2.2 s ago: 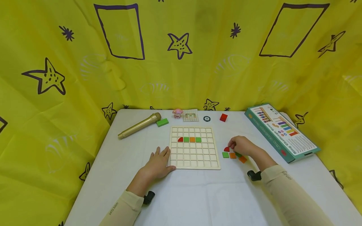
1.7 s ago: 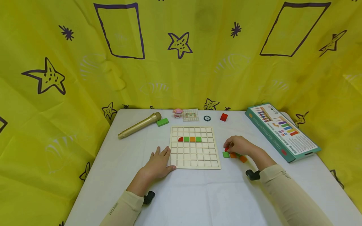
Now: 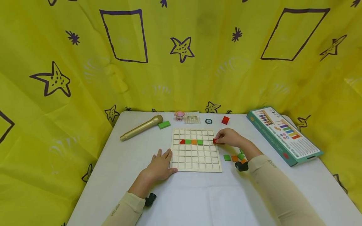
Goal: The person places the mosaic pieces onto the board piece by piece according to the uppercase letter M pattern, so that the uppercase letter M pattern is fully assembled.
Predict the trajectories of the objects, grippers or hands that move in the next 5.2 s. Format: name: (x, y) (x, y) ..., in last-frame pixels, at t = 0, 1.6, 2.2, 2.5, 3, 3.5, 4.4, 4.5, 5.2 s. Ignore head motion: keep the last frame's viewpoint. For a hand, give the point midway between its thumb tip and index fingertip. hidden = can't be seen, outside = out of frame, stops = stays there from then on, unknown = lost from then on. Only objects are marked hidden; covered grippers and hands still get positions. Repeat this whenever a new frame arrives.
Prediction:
red quarter-circle mosaic piece: (215, 141) (205, 142) stops
right hand: (219, 141) (208, 142) (210, 142) (213, 143) (217, 147) (223, 151) (230, 159) stops

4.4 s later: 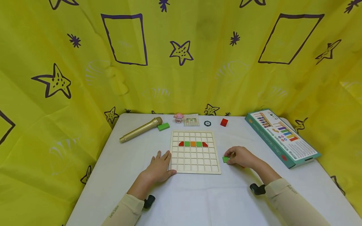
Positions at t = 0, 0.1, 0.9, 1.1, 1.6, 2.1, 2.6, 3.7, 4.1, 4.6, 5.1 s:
green square mosaic piece: (226, 159) (226, 159) (226, 160) (225, 158) (221, 151) (213, 148) (204, 145) (185, 147) (182, 148) stops
right hand: (228, 161) (228, 161) (228, 161) (227, 159) (223, 150) (216, 147) (207, 144) (189, 145) (185, 146) stops

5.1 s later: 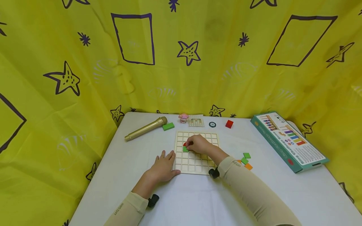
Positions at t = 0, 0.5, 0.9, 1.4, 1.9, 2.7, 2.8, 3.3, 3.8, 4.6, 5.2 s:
orange square mosaic piece: (239, 161) (239, 161) (239, 161) (239, 161) (239, 161) (239, 161) (239, 161) (239, 161) (239, 163) (234, 158) (221, 152)
right hand: (189, 149) (193, 148) (204, 146) (216, 145) (225, 149) (235, 156) (236, 157) (240, 163) (240, 164) (236, 157) (223, 150)

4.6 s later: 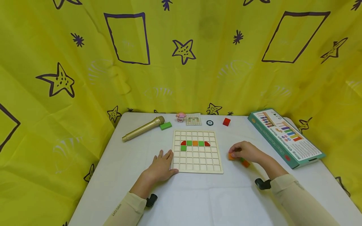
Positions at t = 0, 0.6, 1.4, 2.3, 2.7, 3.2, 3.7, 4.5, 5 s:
orange square mosaic piece: (231, 156) (219, 150) (203, 147) (188, 149) (184, 151) stops
right hand: (233, 155) (221, 148) (206, 146) (191, 148) (188, 149) (187, 152) (187, 152) (198, 149) (210, 147)

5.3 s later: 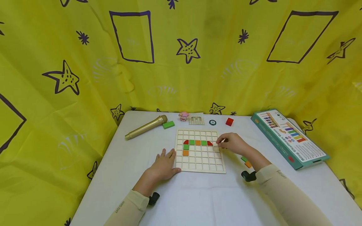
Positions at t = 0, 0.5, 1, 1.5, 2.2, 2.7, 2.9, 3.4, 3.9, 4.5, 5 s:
green square mosaic piece: (247, 153) (247, 153) (247, 153) (247, 153) (248, 153) (244, 151) (240, 148) (229, 144) (220, 144) (209, 144) (201, 147)
right hand: (220, 145) (232, 146) (244, 149) (250, 153) (250, 154) (247, 149) (243, 147) (233, 144) (224, 143) (213, 143) (205, 145)

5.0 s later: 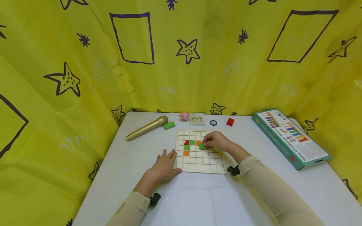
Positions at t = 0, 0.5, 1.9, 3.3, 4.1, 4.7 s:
right hand: (206, 145) (202, 147) (214, 146) (239, 151) (248, 158) (247, 159)

